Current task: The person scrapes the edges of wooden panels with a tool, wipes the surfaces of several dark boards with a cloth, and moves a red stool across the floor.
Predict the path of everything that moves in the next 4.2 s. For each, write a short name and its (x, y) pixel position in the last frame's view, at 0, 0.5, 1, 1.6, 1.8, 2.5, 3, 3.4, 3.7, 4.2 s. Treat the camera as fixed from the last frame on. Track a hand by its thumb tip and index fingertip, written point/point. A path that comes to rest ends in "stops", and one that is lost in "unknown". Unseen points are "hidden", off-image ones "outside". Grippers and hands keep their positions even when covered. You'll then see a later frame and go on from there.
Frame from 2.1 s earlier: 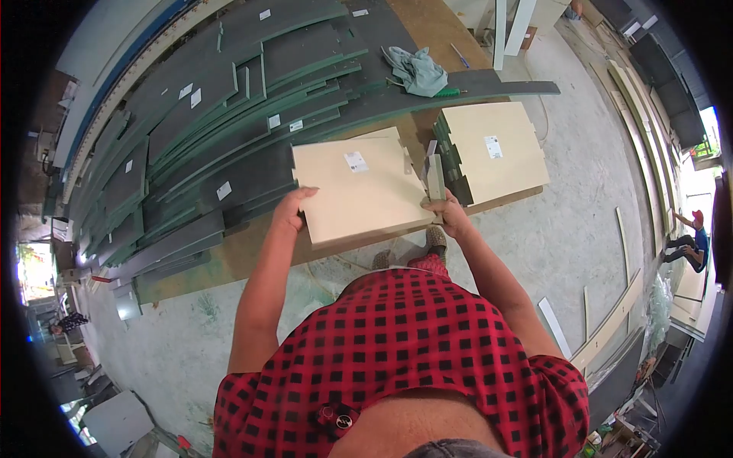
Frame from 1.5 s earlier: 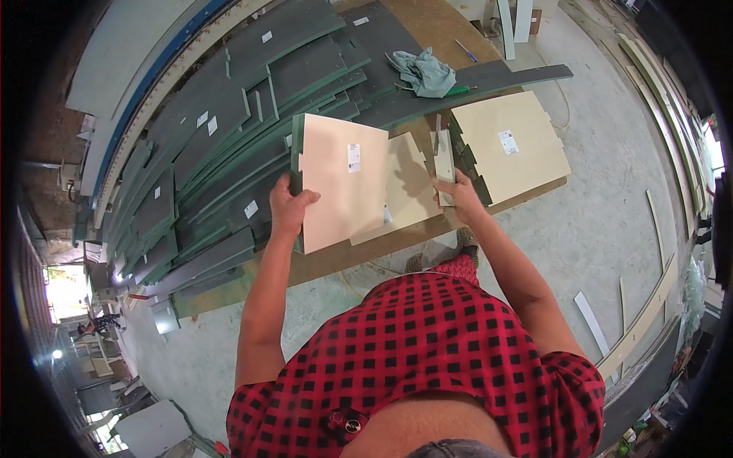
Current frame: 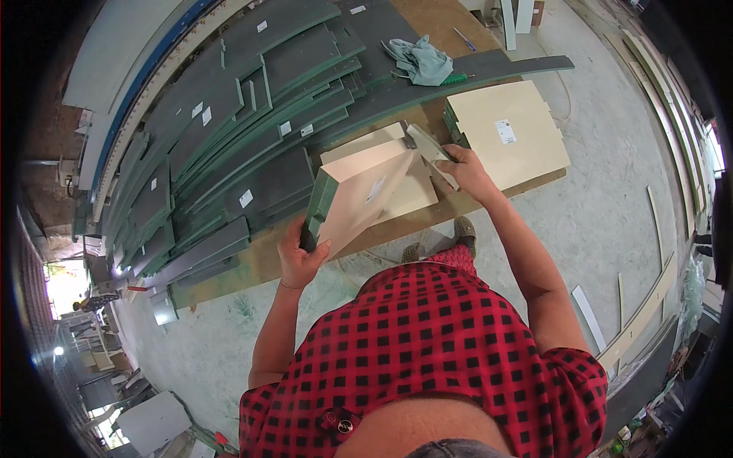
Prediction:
wooden scraper tool with metal blade: (428, 151) (423, 150) (362, 163) (356, 173) (419, 149) (418, 146) (375, 159) (380, 160) (406, 147) (414, 165)
beige notched wooden panels: (362, 195) (361, 195) (354, 202) (349, 207) (355, 200) (355, 201) (353, 205) stops
left hand: (327, 243)/(316, 219) (327, 246)/(314, 222) (326, 247)/(313, 224) (325, 248)/(311, 224) (324, 249)/(311, 226) (324, 251)/(310, 226) (324, 252)/(311, 229) (325, 250)/(311, 228) (324, 250)/(310, 228) (321, 258)/(307, 240)
right hand: (437, 165)/(434, 158) (428, 166)/(427, 159) (396, 183)/(387, 169) (388, 190)/(377, 173) (426, 163)/(422, 155) (422, 159)/(419, 152) (396, 177)/(390, 161) (398, 178)/(392, 162) (415, 167)/(409, 154) (408, 177)/(408, 172)

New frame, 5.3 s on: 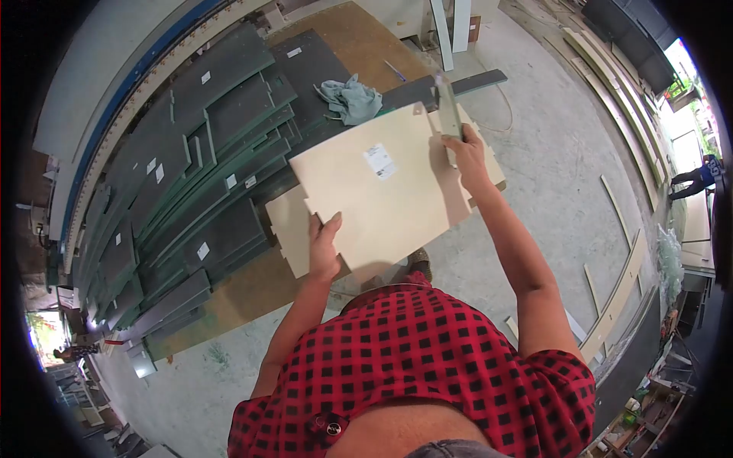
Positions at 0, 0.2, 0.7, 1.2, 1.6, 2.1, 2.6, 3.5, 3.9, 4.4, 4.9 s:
wooden scraper tool with metal blade: (448, 114) (475, 116) (478, 109) (478, 107) (481, 95) (360, 191) (353, 218) (322, 154) (307, 151) (328, 160) (260, 224)
beige notched wooden panels: (378, 189) (419, 173) (438, 158) stops
beige notched wooden panels: (289, 227) (289, 227) (289, 227) (289, 227) (289, 227) (310, 215) (295, 219) (254, 222) (238, 229) (243, 256) (254, 243)
left hand: (338, 218)/(331, 202) (381, 193)/(373, 183) (409, 165)/(404, 163) (408, 164)/(399, 164) (351, 208)/(323, 199) (299, 260)/(297, 261) (301, 257)/(294, 256) (246, 236)/(253, 234) (258, 238)/(248, 224) (264, 247)/(251, 235) (269, 247)/(255, 230)
right hand: (444, 139)/(446, 134) (474, 132)/(477, 130) (481, 126)/(484, 126) (479, 122)/(481, 121) (476, 115)/(476, 110) (365, 211)/(363, 201) (359, 235)/(358, 225) (327, 168)/(328, 163) (313, 166)/(313, 160) (331, 175)/(332, 170) (280, 241)/(283, 226)

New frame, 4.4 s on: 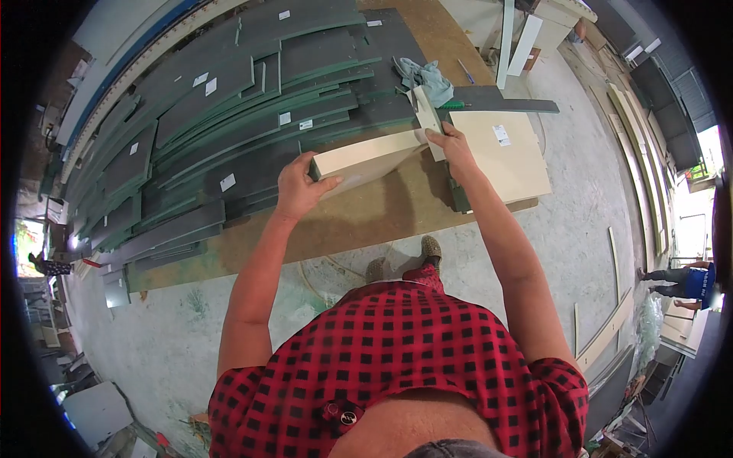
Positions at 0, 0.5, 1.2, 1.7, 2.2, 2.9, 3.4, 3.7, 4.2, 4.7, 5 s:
wooden scraper tool with metal blade: (426, 118) (354, 148) (387, 137) (354, 156) (380, 142) (371, 145) (441, 126) (434, 130) (414, 172) (416, 211) (416, 210)
beige notched wooden panels: (369, 158) (384, 150) (377, 157) (386, 151) (375, 159) (386, 154) (375, 161) (370, 181) (353, 212) (360, 234) (362, 236)
left hand: (336, 179)/(324, 164) (343, 180)/(329, 160) (347, 190)/(331, 166) (349, 190)/(332, 170) (348, 191)/(332, 167) (349, 190)/(333, 169) (340, 193)/(331, 177) (334, 211)/(324, 188) (319, 261)/(306, 235) (342, 290)/(326, 264) (343, 292)/(331, 265)
right hand: (427, 132)/(425, 129) (373, 171)/(378, 158) (400, 163)/(403, 159) (376, 179)/(381, 171) (399, 166)/(405, 166) (391, 171)/(394, 167) (441, 139)/(441, 142) (437, 137)/(430, 138) (421, 180)/(412, 177) (418, 224)/(413, 220) (418, 215)/(414, 213)

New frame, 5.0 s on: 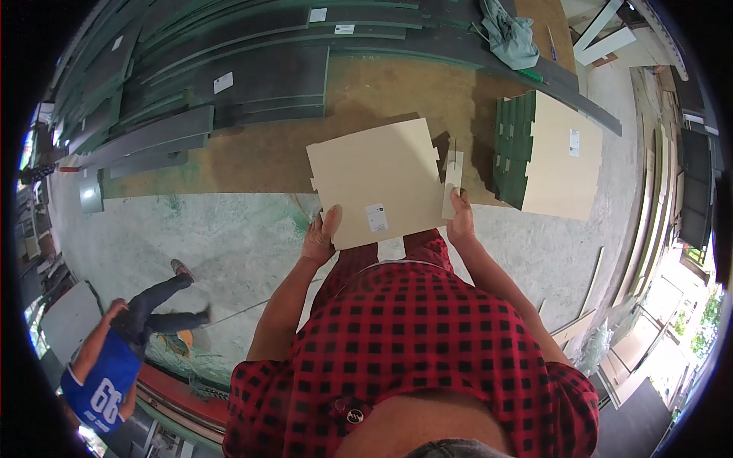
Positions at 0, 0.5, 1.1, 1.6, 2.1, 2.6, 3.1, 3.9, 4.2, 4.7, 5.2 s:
wooden scraper tool with metal blade: (452, 181) (457, 174) (464, 160) (495, 158) (448, 143) (424, 135) (439, 131) (468, 132) (408, 139) (497, 153) (573, 175)
beige notched wooden panels: (376, 182) (377, 178) (376, 155) (412, 120) (378, 139) (373, 147) (376, 156) (371, 151) (368, 158) (368, 142) (463, 149)
left hand: (337, 240)/(331, 208) (330, 187)/(300, 181) (334, 152)/(324, 141) (360, 145)/(338, 120) (338, 163)/(316, 136) (324, 177)/(303, 154) (319, 191)/(302, 166) (309, 186)/(294, 161) (315, 187)/(293, 159) (331, 179)/(320, 155) (430, 144)/(409, 89)
right hand: (454, 189)/(449, 183) (459, 181)/(454, 177) (463, 167)/(453, 163) (494, 169)/(484, 167) (460, 190)/(450, 167) (429, 173)/(433, 162) (440, 170)/(446, 163) (462, 158)/(462, 153) (424, 184)/(433, 161) (484, 172)/(486, 171) (571, 190)/(563, 176)

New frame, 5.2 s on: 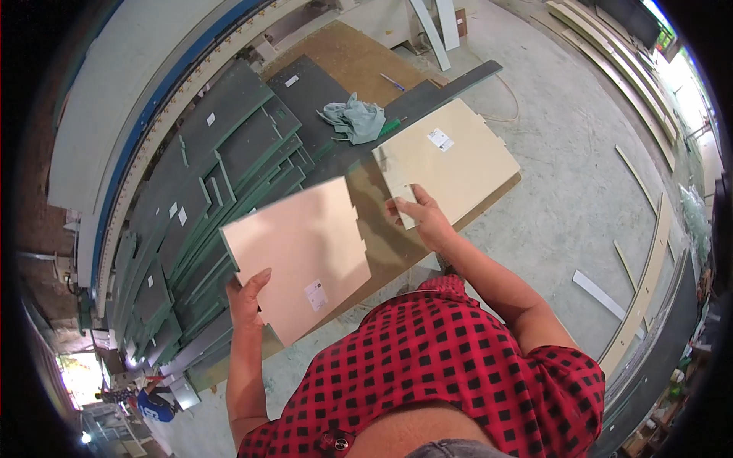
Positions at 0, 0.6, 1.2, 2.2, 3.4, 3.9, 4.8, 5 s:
wooden scraper tool with metal blade: (395, 189) (488, 123) (501, 118) (492, 110) (374, 200) (368, 202) (284, 319) (285, 318)
beige notched wooden panels: (299, 256) (411, 170) (448, 162) (441, 160) (346, 241) (342, 240) stops
left hand: (269, 272)/(258, 255) (364, 177)/(366, 171) (407, 157)/(395, 156) (400, 164)/(379, 158) (312, 243)/(300, 240) (309, 245)/(300, 242) (274, 313)/(279, 319) (278, 315)/(280, 325)
right hand: (399, 200)/(394, 195) (492, 128)/(484, 121) (503, 118)/(499, 117) (493, 115)/(487, 110) (360, 207)/(364, 204) (355, 212)/(357, 209) (308, 293)/(304, 284) (321, 287)/(321, 278)

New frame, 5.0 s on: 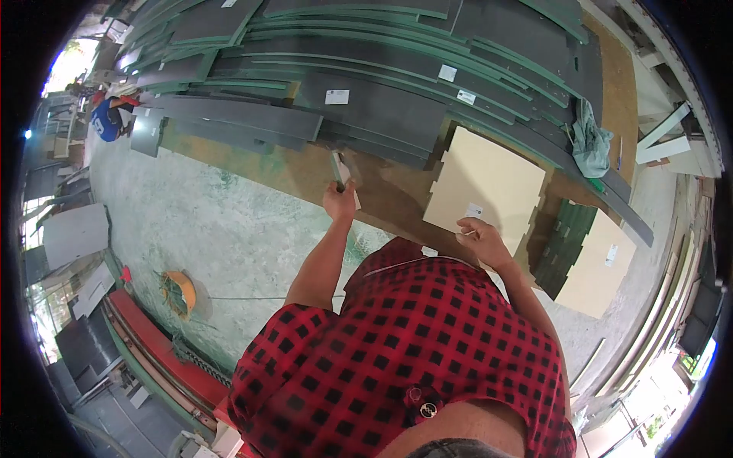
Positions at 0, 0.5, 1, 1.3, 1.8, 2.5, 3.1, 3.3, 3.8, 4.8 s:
beige notched wooden panels: (598, 263) (598, 263) (598, 263) (596, 269) (599, 270) (526, 208) (502, 197) (500, 197) (538, 218) (538, 218)
left hand: (355, 181)/(342, 188) (391, 177)/(365, 169) (586, 267)/(576, 244) (601, 269)/(589, 252) (600, 265)/(592, 246) (502, 182)/(488, 163) (479, 175)/(458, 161) (473, 177)/(460, 163) (540, 215)/(527, 172) (592, 264)/(578, 249)
right hand: (459, 238)/(461, 224) (585, 257)/(590, 245) (625, 281)/(624, 281) (624, 277)/(617, 275) (623, 276)/(621, 272) (568, 225)/(568, 215) (540, 207)/(540, 203) (531, 210)/(534, 202) (594, 230)/(603, 223) (622, 269)/(616, 269)

